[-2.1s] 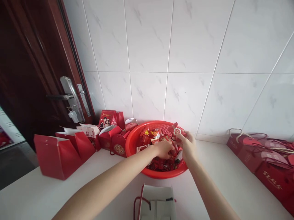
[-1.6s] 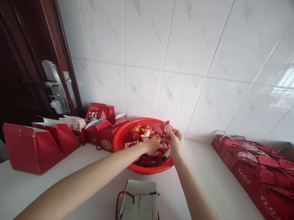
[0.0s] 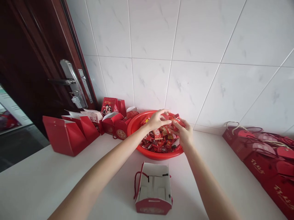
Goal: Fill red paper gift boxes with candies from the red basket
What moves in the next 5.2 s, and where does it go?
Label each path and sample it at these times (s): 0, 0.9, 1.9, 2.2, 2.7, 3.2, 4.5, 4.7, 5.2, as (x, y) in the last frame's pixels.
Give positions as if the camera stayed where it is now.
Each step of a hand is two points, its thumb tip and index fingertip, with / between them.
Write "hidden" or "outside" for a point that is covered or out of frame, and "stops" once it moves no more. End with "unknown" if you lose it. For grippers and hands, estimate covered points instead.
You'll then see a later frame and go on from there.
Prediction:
left hand: (170, 121)/(171, 113) (163, 130)/(170, 125) (166, 118)/(166, 114) (164, 117)/(163, 115) (165, 115)/(165, 118) unknown
right hand: (172, 119)/(177, 119) (176, 121)/(180, 121) (174, 120)/(176, 119) (170, 121)/(169, 120) (172, 120)/(173, 119) stops

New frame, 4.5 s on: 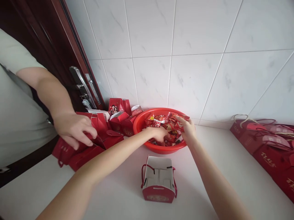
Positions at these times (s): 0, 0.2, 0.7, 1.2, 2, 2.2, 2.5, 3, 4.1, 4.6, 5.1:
red gift box with cord handles: (158, 180) (158, 180) (158, 180) (158, 180) (158, 180) (160, 183) (160, 184) hidden (164, 170) (173, 181) (175, 184)
handful of red wrapped candies: (178, 122) (179, 121) (178, 121) (187, 130) (169, 154) (165, 161) (165, 163) (172, 158) (163, 180) (168, 191) (172, 184)
left hand: (164, 146)/(168, 144) (166, 149)/(167, 147) (163, 121)/(164, 119) (157, 133)/(160, 131) (155, 157)/(154, 156) (143, 162)/(150, 164) (139, 166)/(146, 177) unknown
right hand: (174, 115)/(176, 115) (175, 115)/(176, 115) (175, 114)/(175, 115) (180, 122)/(178, 122) (159, 165)/(164, 150) (159, 169)/(156, 164) (159, 170)/(153, 165) (161, 148)/(164, 145) (171, 177)/(170, 192) (173, 185)/(173, 189) unknown

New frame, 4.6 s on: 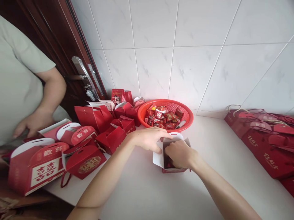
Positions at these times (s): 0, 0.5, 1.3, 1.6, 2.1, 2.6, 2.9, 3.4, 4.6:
handful of red wrapped candies: (170, 162) (174, 153) stops
left hand: (159, 152)/(174, 141) (165, 146)/(173, 137) (175, 123)/(176, 124) (174, 125)/(174, 125) (183, 112)/(182, 116) (186, 114)/(186, 116) (185, 114)/(186, 116) (186, 117)/(186, 121) (183, 115)/(183, 120)

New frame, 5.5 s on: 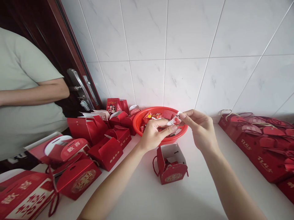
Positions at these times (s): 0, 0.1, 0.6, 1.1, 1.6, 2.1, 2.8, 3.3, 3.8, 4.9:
red gift box with cord handles: (172, 165) (172, 165) (172, 165) (172, 165) (172, 167) (170, 167) (175, 167) (176, 164) (178, 167) (185, 163)
white and red wrapped candy: (175, 120) (175, 120) (177, 119) (175, 147) hidden hidden hidden hidden hidden hidden
left hand: (179, 126)/(178, 132) (180, 127)/(178, 132) (176, 123)/(178, 129) (165, 124)/(166, 129) (164, 151)/(169, 152) unknown
right hand: (178, 113)/(179, 119) (179, 113)/(180, 119) (181, 112)/(181, 119) (170, 136)/(172, 141) (175, 151)/(174, 153) (175, 168)/(177, 173) (185, 164)/(185, 166) (190, 154)/(186, 152) (194, 157)/(196, 159) (183, 147)/(185, 150)

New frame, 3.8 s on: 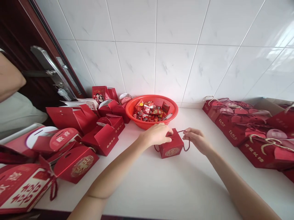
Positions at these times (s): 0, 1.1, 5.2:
red gift box with cord handles: (170, 144) (177, 137) hidden
left hand: (170, 140)/(172, 136) (186, 124)/(185, 115) (148, 124)/(147, 120)
right hand: (183, 134)/(184, 135) (175, 125)/(176, 128) unknown

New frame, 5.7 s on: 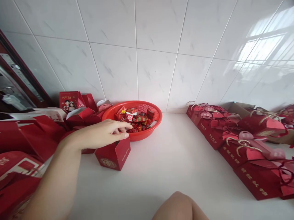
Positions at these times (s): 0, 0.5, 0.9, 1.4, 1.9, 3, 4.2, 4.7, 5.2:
red gift box with rounded flaps: (111, 153) (113, 152) (120, 156) (136, 157) (134, 164) (133, 166) (137, 162) stops

